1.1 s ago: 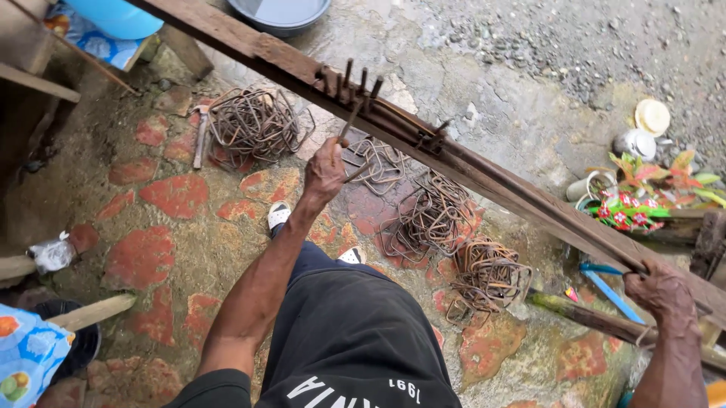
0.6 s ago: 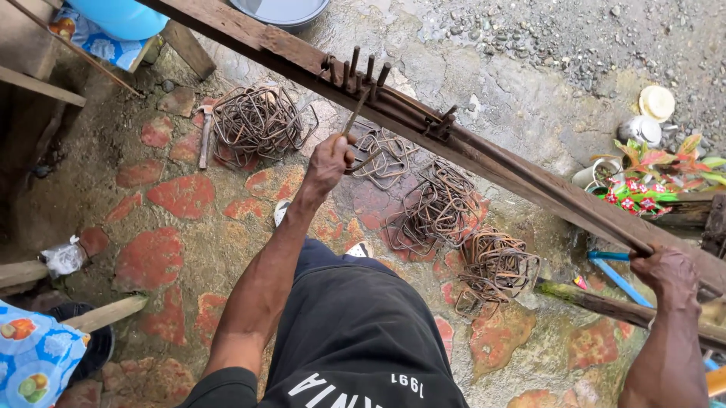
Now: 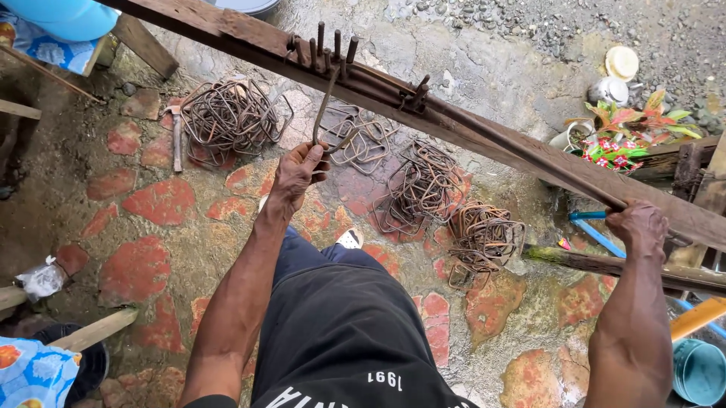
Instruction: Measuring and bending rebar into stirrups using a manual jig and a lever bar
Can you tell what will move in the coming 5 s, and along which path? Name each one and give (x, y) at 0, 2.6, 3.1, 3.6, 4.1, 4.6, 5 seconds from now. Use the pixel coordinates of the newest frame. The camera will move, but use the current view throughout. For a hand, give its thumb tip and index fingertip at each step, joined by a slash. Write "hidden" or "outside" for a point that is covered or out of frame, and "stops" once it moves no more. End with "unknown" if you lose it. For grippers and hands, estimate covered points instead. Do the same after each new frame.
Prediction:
bent rebar rod: (337, 73) (331, 74) (324, 66) (312, 52) (336, 72) (341, 79) (341, 80)
long metal lever pipe: (544, 165) hidden hidden (492, 261) (482, 268) (482, 286) (482, 281)
left hand: (322, 149)/(327, 149) (310, 142)/(318, 145) (311, 141)/(320, 143) (302, 131)/(315, 138) (318, 149)/(327, 155) (321, 156)/(325, 157) (322, 155)/(327, 158)

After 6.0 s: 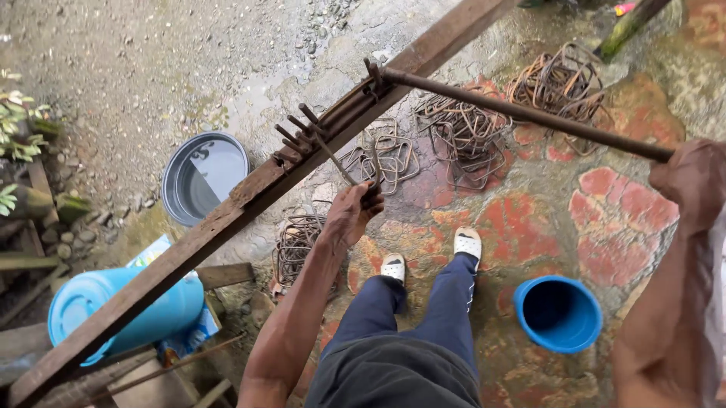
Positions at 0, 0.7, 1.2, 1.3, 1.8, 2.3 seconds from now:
long metal lever pipe: (556, 122) (529, 206) (513, 193) (515, 195) (519, 196) (495, 223)
left hand: (368, 182)/(378, 186) (384, 174)/(385, 176) (382, 178)/(386, 177) (380, 179)/(383, 180) (381, 174)/(383, 175) (386, 168)/(386, 171)
right hand: (655, 159)/(680, 168) (564, 274)/(582, 281) (554, 243)/(581, 253) (560, 250)/(582, 272) (562, 250)/(586, 270) (520, 277)/(530, 315)

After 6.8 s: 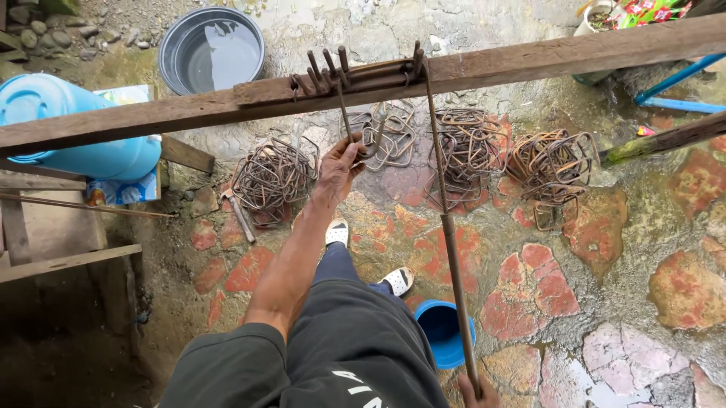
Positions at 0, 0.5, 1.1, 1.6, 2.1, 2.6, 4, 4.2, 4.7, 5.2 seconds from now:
bent rebar rod: (339, 87) (338, 82) (342, 81) (339, 82) (341, 79) (342, 77) (347, 74) (347, 74) (339, 66) (323, 29)
long metal lever pipe: (461, 306) (444, 290) (449, 283) (457, 315) (437, 336) (448, 336) (442, 243) (442, 215) (457, 236) (541, 149)
left hand: (357, 146)/(359, 136) (352, 140)/(357, 131) (332, 122)/(357, 124) (335, 113)/(337, 135) (333, 109)/(337, 135) (336, 107)/(337, 131) (311, 143)/(317, 146) (330, 107)/(342, 114) (333, 96)/(338, 98) (274, 69)/(321, 69)
right hand: (460, 372)/(463, 392) (440, 341)/(437, 354) (445, 334)/(439, 356) (443, 353)/(446, 365) (420, 339)/(426, 363) (435, 352)/(437, 375) (425, 253)/(420, 265) (424, 227)/(429, 238) (434, 215)/(440, 222) (561, 166)/(567, 140)

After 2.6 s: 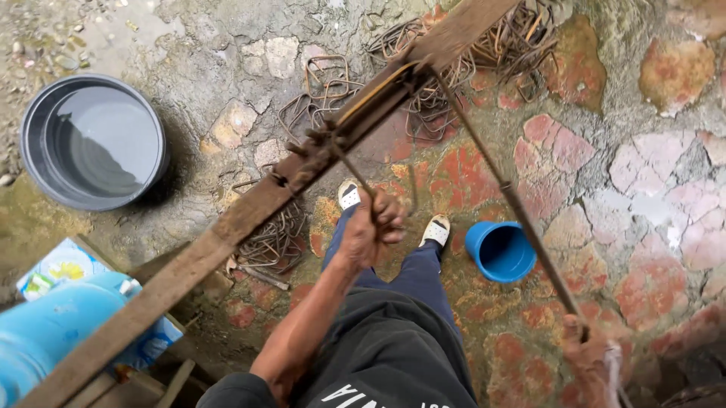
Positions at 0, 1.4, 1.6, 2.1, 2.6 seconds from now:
bent rebar rod: (335, 145) (331, 131) (331, 131) (321, 133) (330, 148)
long metal lever pipe: (564, 295) (536, 237) (526, 215) (610, 266) (693, 138)
left hand: (359, 190)/(377, 212) (338, 226)/(345, 223) (343, 185)/(355, 179) (345, 177)/(351, 175) (325, 255)/(366, 202)
right hand: (568, 320)/(576, 333) (532, 262)/(519, 264) (518, 240)/(521, 241) (566, 255)/(574, 256) outside

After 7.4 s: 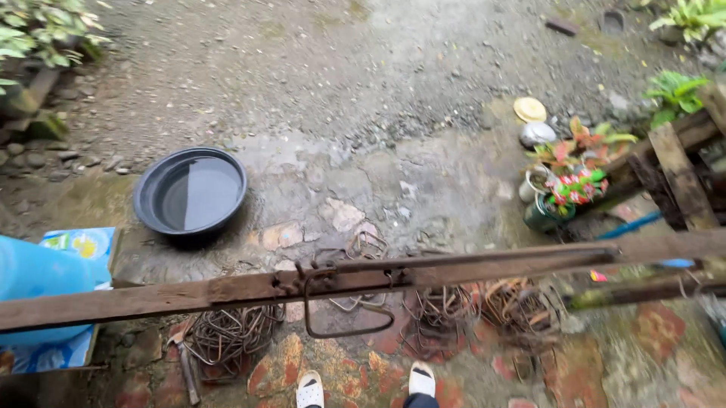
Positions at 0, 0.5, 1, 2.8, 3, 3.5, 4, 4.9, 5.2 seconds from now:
long metal lever pipe: (510, 260) (510, 260) (510, 260) (521, 223) (522, 236) (541, 253) (508, 258) (545, 256) (538, 258)

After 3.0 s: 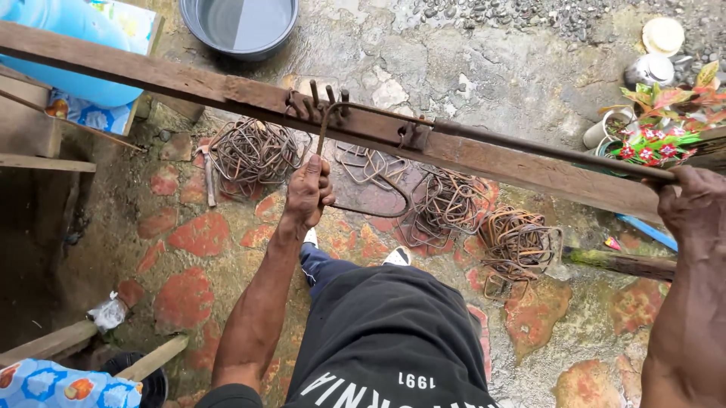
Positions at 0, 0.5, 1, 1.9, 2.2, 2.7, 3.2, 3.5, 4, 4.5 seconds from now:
bent rebar rod: (327, 116) (339, 120) (337, 121) (340, 126) (340, 128) (342, 129) (343, 126) stops
long metal lever pipe: (573, 158) (584, 179) (548, 164) (587, 180) (578, 183) (584, 183) (576, 189) (578, 183) (570, 189) (584, 189)
left hand: (316, 155)/(326, 172) (324, 158)/(337, 171) (325, 161)/(330, 175) (324, 159)/(333, 172) (325, 160)/(332, 174) (326, 157)/(332, 173) (329, 155)/(334, 170) stops
right hand: (649, 175)/(667, 171) (604, 198)/(627, 179) (442, 314)/(448, 303) (650, 197)/(688, 182) (644, 193)/(682, 204) (659, 202)/(693, 218) (658, 212)/(681, 216) (669, 204)/(692, 214) (663, 211)/(699, 232) (665, 209)/(689, 232)

